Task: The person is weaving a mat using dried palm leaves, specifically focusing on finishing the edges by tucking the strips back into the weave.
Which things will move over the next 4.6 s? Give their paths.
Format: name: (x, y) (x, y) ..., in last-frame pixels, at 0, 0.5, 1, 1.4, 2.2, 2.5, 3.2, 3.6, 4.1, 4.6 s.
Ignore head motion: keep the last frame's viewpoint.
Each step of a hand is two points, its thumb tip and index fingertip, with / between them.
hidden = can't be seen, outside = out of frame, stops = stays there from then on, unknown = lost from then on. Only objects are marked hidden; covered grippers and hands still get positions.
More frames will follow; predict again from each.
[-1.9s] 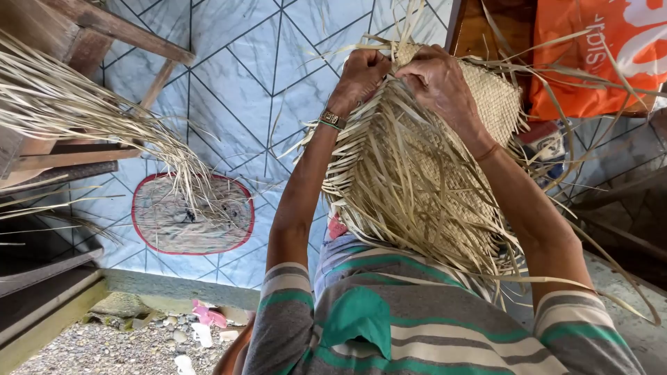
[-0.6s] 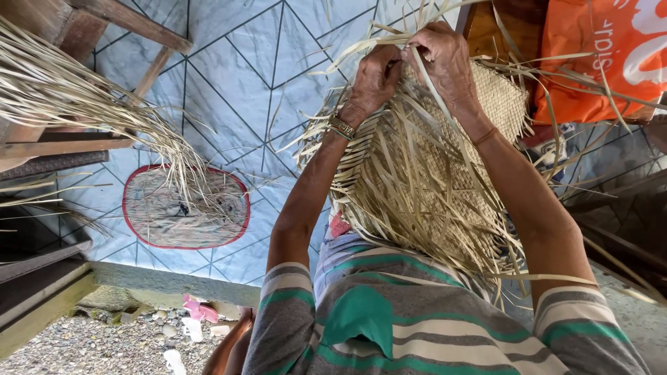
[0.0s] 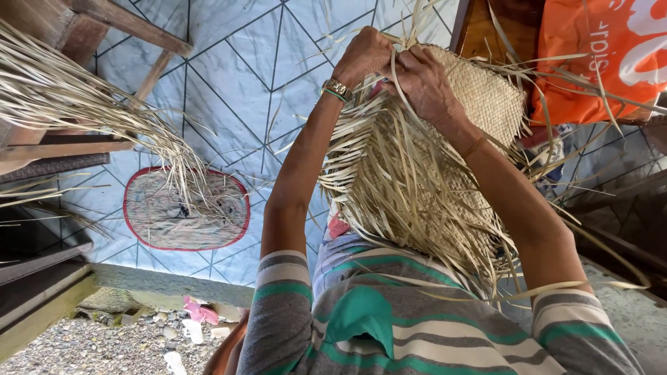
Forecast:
left hand: (393, 61)/(385, 65) (392, 52)/(392, 60) (404, 56)/(400, 68) (404, 60)/(403, 57) (405, 60)/(400, 53) (404, 62)/(401, 56) (407, 58)/(404, 57) (407, 57)/(404, 59) (357, 69)/(347, 83) (386, 60)/(386, 63)
right hand: (384, 81)/(386, 70) (472, 96)/(476, 93) (651, 125)/(645, 125) (551, 185)/(566, 173) (456, 161)/(450, 147) (491, 23)/outside (413, 65)/(427, 66) (621, 51)/outside (398, 87)/(406, 61) (397, 96)/(405, 66)

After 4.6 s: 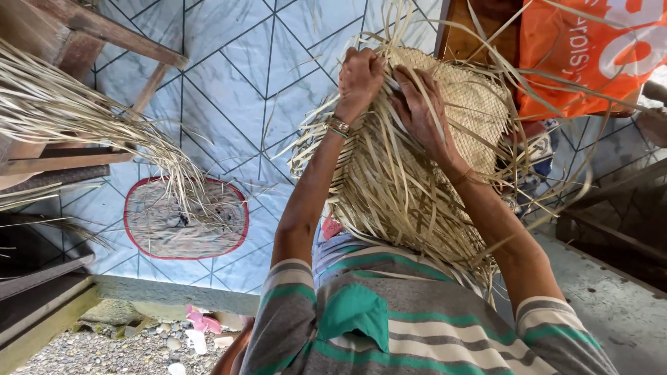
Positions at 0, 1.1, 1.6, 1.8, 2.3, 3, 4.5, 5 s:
woven palm leaf mat: (422, 148) (425, 151) (424, 147) (426, 148) (427, 149) (429, 147) (474, 93) (519, 42)
left hand: (378, 61)/(378, 65) (382, 68)/(385, 62) (384, 58)/(382, 65) (389, 56)/(391, 61) (393, 61)/(397, 59) (394, 55)/(393, 60) outside outside
right hand: (389, 97)/(396, 67) (398, 71)/(394, 65) (408, 66)/(407, 76) (397, 70)/(400, 73) (415, 36)/(416, 33) (415, 69)/(425, 63) outside unknown

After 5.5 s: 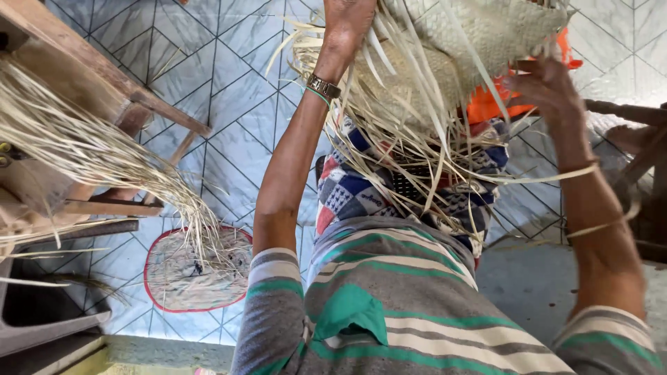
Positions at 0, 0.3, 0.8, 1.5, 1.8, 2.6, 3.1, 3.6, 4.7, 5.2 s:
woven palm leaf mat: (432, 48) (429, 52) (435, 122) (422, 140) (416, 135) (406, 132) (406, 137) (407, 132) (403, 134) (402, 137)
right hand: (513, 81)/(519, 54) (521, 17)/(527, 7) (493, 139)/(500, 150) (421, 221)/(417, 206) (387, 151)/(381, 143) (411, 170)/(412, 164) (400, 179)/(400, 155) (394, 163)/(388, 160) (368, 163)/(364, 164) (372, 175)/(370, 176)

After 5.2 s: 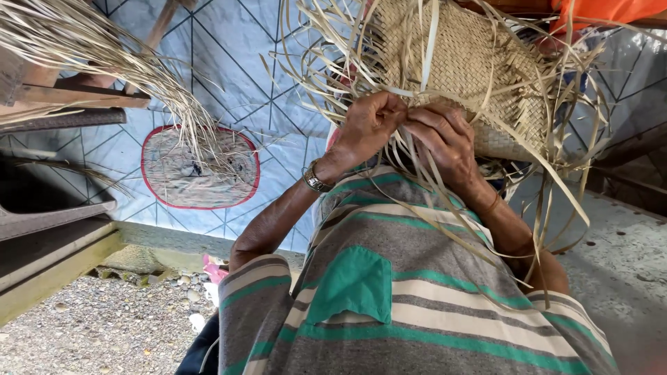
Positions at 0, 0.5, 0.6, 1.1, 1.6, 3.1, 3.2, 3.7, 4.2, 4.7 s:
woven palm leaf mat: (461, 73) (467, 73) (467, 73) (468, 81) (475, 77) (478, 76) (477, 76) (480, 78) (477, 84) (479, 84)
left hand: (400, 109)/(405, 110) (410, 116)/(414, 114) (411, 116)/(420, 116) (418, 113)/(425, 114) (431, 124)/(440, 119) (456, 117)/(454, 124) (453, 120)/(454, 126) (454, 119)/(449, 134) (428, 125)/(419, 136) (420, 122)/(402, 133)
right hand: (409, 124)/(405, 126) (421, 108)/(428, 101) (421, 107)/(431, 98) (426, 140)/(425, 134) (460, 124)/(456, 127) (454, 136)/(471, 107) (451, 134)/(465, 118) (462, 167)/(472, 130) (440, 142)/(446, 132) (422, 140)/(415, 138)

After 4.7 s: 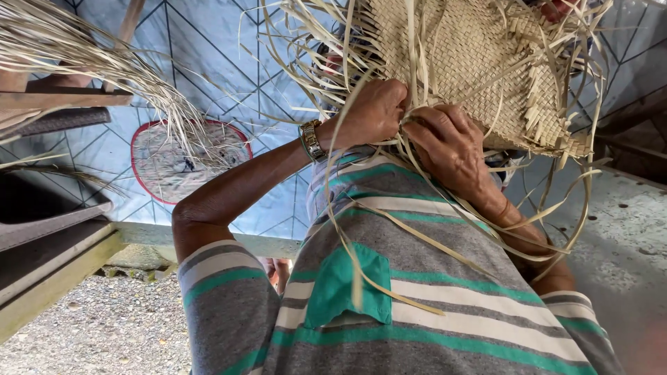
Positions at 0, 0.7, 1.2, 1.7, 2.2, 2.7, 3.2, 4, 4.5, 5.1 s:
woven palm leaf mat: (469, 63) (465, 61) (464, 62) (465, 60) (462, 59) (466, 60) (466, 61) (466, 57) (473, 67) (483, 68)
left hand: (409, 107)/(390, 120) (405, 109)/(412, 114) (414, 106)/(416, 117) (416, 116)/(424, 113) (415, 123)/(427, 116) (419, 116)/(425, 117) (424, 118)/(430, 114) (434, 109)/(434, 124) (448, 105)/(432, 123) (458, 116)/(441, 135)
right hand: (411, 126)/(404, 125) (417, 111)/(429, 115) (433, 139)/(428, 122) (428, 121)/(427, 114) (435, 118)/(440, 119) (447, 155)/(441, 136) (441, 128)/(442, 127) (438, 142)/(445, 142) (453, 190)/(432, 213) (477, 107)/(479, 98)

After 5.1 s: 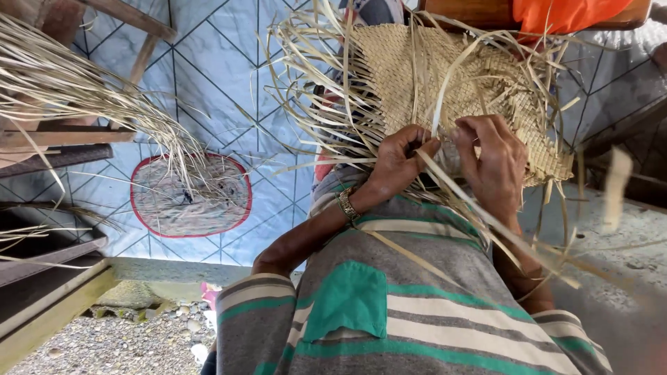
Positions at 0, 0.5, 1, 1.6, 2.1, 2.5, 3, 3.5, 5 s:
left hand: (438, 140)/(424, 158) (434, 140)/(431, 156) (438, 153)/(434, 161) (440, 145)/(430, 166) (419, 141)/(417, 147) (432, 152)/(429, 142) (420, 156)/(416, 156) (299, 151)/(295, 149) (435, 159)/(433, 157)
right hand: (455, 132)/(457, 125) (446, 145)/(443, 138) (450, 147)/(449, 145) (442, 165)/(440, 161) (439, 159)/(439, 158) (436, 159)/(452, 149) (444, 163)/(447, 171) (448, 166)/(464, 161) (451, 170)/(458, 169)

